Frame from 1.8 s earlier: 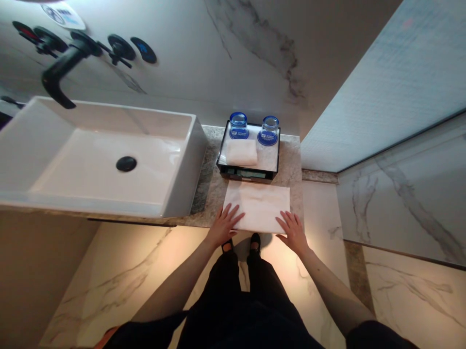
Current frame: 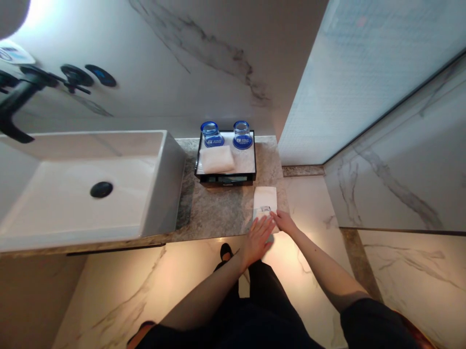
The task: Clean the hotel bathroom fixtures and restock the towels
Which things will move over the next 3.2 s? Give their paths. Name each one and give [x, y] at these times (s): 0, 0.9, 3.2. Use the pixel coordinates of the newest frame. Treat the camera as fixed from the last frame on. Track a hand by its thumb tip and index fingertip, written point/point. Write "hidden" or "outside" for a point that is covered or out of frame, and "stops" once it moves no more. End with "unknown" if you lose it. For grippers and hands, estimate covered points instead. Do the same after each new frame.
white hand towel: [265, 207] [267, 208] [241, 172]
black amenity tray: [226, 160] [226, 160] [225, 179]
left hand: [270, 246]/[274, 229] [261, 204]/[257, 204] [190, 187]/[196, 183]

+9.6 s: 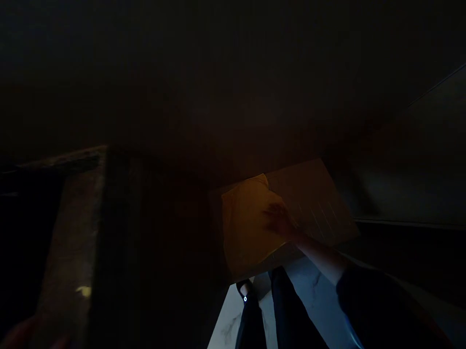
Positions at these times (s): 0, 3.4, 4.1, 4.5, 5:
yellow cleaning cloth: [249, 221] hidden hidden hidden [30, 234]

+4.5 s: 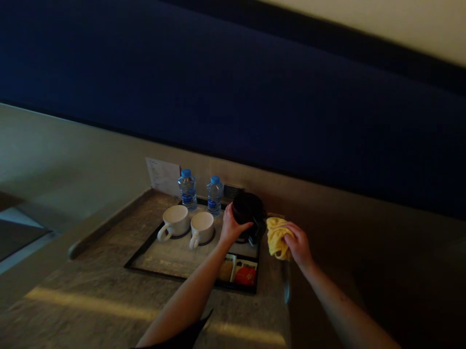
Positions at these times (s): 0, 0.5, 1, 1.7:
yellow cleaning cloth: [277, 238] [278, 230] [227, 221] [153, 207]
left hand: [250, 221]/[233, 202] [248, 225]/[232, 202] [8, 304]/[20, 285] [1, 336]/[34, 307]
right hand: [275, 240]/[266, 234] [266, 229]/[265, 223] unknown

